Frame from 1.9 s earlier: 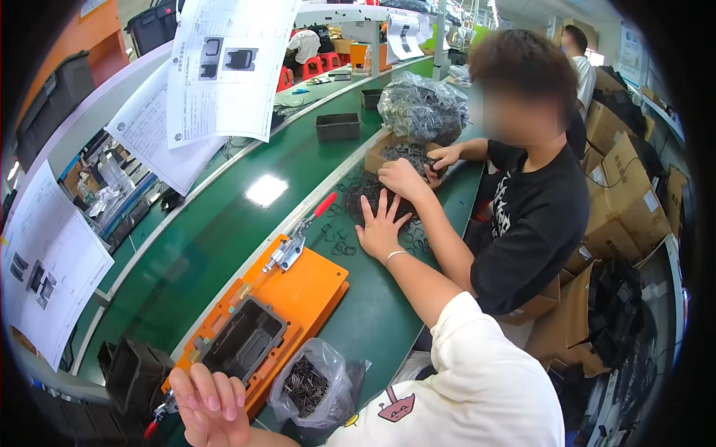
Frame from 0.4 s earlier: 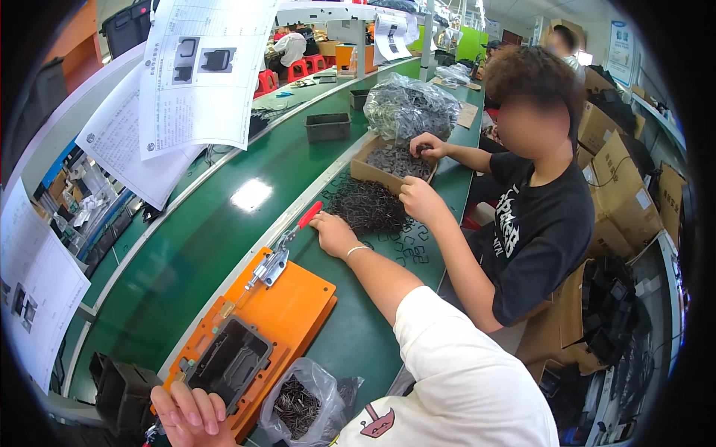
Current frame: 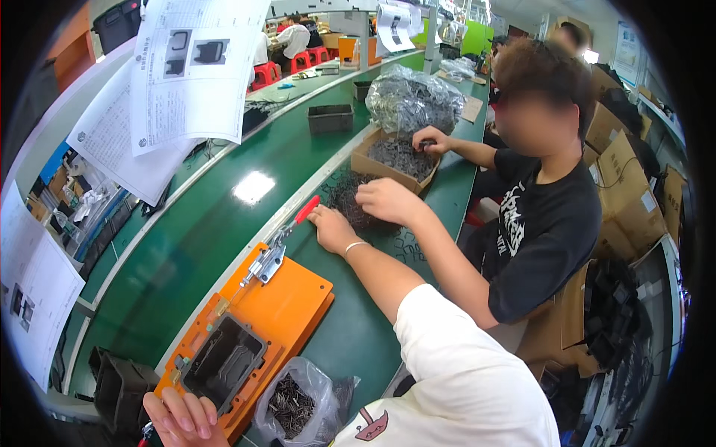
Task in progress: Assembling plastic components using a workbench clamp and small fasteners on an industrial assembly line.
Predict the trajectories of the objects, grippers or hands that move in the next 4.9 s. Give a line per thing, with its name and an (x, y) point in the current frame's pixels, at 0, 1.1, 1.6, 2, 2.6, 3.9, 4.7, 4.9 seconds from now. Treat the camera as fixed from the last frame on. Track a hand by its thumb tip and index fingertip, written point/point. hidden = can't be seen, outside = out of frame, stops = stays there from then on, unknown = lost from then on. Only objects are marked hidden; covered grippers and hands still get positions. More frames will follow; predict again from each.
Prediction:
left hand: (170, 424)/(167, 423) (285, 363)/(258, 364) (286, 366)/(258, 365) (286, 372)/(258, 369) (290, 377)/(263, 374) (280, 368)/(260, 359) (277, 374)/(261, 363) (276, 373)/(258, 364)
right hand: (319, 226)/(310, 219) (321, 225)/(314, 220) (319, 226)/(313, 221) (319, 228)/(313, 223) (312, 237)/(310, 224) (265, 362)/(256, 351) unknown

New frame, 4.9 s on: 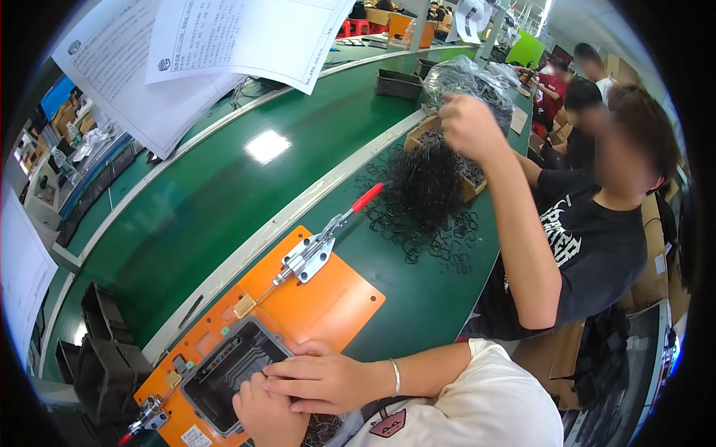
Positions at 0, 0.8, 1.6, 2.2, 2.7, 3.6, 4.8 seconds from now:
left hand: (298, 385)/(277, 372) (310, 377)/(275, 390) (304, 380)/(276, 389) (302, 381)/(276, 387) unknown
right hand: (294, 408)/(266, 384) (421, 274)/(447, 244) (352, 365)/(372, 312) (352, 365)/(372, 311) unknown

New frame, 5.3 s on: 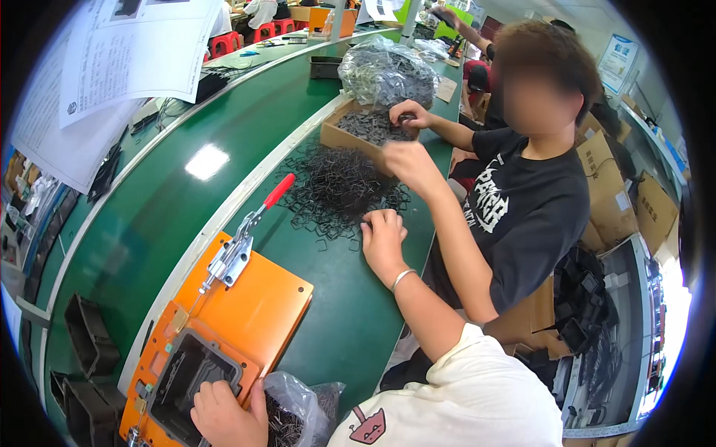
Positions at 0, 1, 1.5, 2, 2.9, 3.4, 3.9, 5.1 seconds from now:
tangled bunch of black wire clips: (339, 188) (331, 183) (328, 183) (319, 177) (324, 166) (324, 164) (327, 162) (335, 154)
right hand: (363, 226)/(366, 218) (330, 205)/(374, 156) (331, 165)/(356, 142) (319, 156)/(330, 139) (325, 143)/(339, 139) (325, 131)/(338, 134) (338, 123)/(351, 126) (354, 109)/(367, 115)

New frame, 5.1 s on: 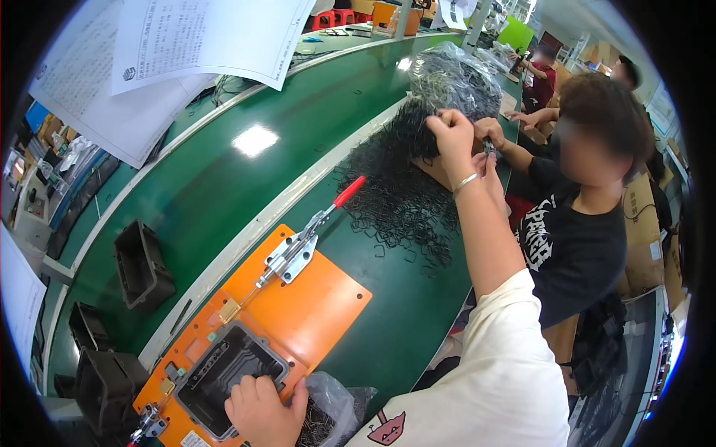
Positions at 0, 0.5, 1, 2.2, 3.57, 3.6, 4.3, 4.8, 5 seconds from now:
tangled bunch of black wire clips: (401, 159) (381, 196) (381, 196) (382, 181) (414, 155) (412, 152) (362, 164) (369, 175) (383, 172)
right hand: (429, 119)/(440, 127) (365, 145)/(372, 136) (326, 157)/(327, 147) (376, 194)/(408, 148) (410, 158)/(436, 139) (408, 156)/(434, 135) (365, 147)/(377, 135) (360, 154)/(366, 138) (225, 214)/(223, 185)

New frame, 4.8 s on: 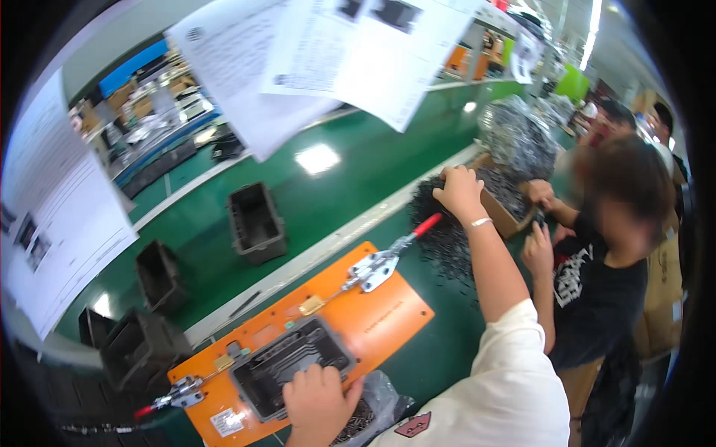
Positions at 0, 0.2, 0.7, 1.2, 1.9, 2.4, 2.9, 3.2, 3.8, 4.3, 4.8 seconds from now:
tangled bunch of black wire clips: (439, 212) (445, 225) stops
dark gray plastic box shell: (256, 222) (256, 222) (218, 229) (102, 357) (123, 354) stops
dark gray plastic box shell: (160, 275) (160, 275) (160, 275) (160, 275) (160, 275) (171, 291) (72, 371) (79, 360) (76, 337) stops
left hand: (356, 380)/(333, 385) (363, 380)/(338, 384) (370, 369)/(349, 369) (368, 362)/(349, 363) (368, 362)/(351, 362) (370, 362)/(349, 363) (369, 362)/(348, 362) (367, 362)/(348, 364) (370, 362)/(351, 360) (368, 357)/(353, 356) (371, 356)/(353, 354)
right hand: (435, 193)/(442, 179) (317, 221)/(317, 196) (241, 217)/(238, 204) (132, 339)/(107, 345) (201, 304)/(188, 279) (245, 270)/(238, 256) (103, 342)/(97, 330) (103, 334)/(98, 317) (77, 295)/(79, 263) (153, 279)/(188, 299) (153, 292)/(187, 309)

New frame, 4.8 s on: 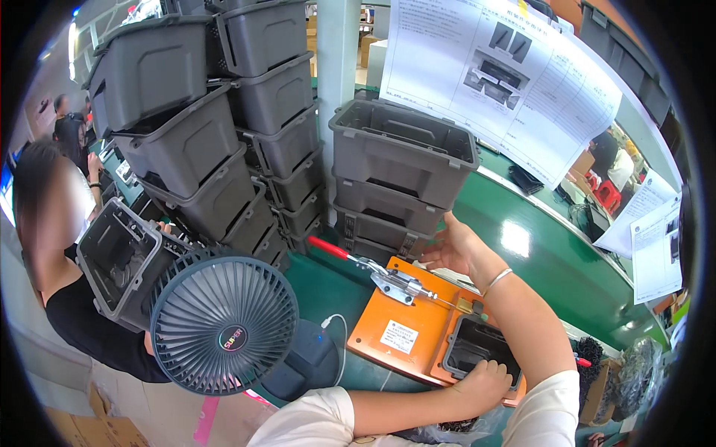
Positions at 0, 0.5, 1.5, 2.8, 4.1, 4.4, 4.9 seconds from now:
small gray plastic latch: hidden hidden hidden (474, 378) (497, 329) (505, 326) (506, 327)
small gray plastic latch: hidden hidden hidden (483, 391) (471, 308) stops
left hand: (495, 395)/(494, 383) (507, 394)/(518, 372) (480, 390)/(481, 381) (481, 395)/(500, 384) unknown
right hand: (444, 204)/(430, 237) (425, 336)/(437, 291) (490, 403)/(505, 390) (474, 409)/(481, 374) (511, 330)/(515, 324) (522, 339)/(523, 333) (456, 436)/(455, 431)

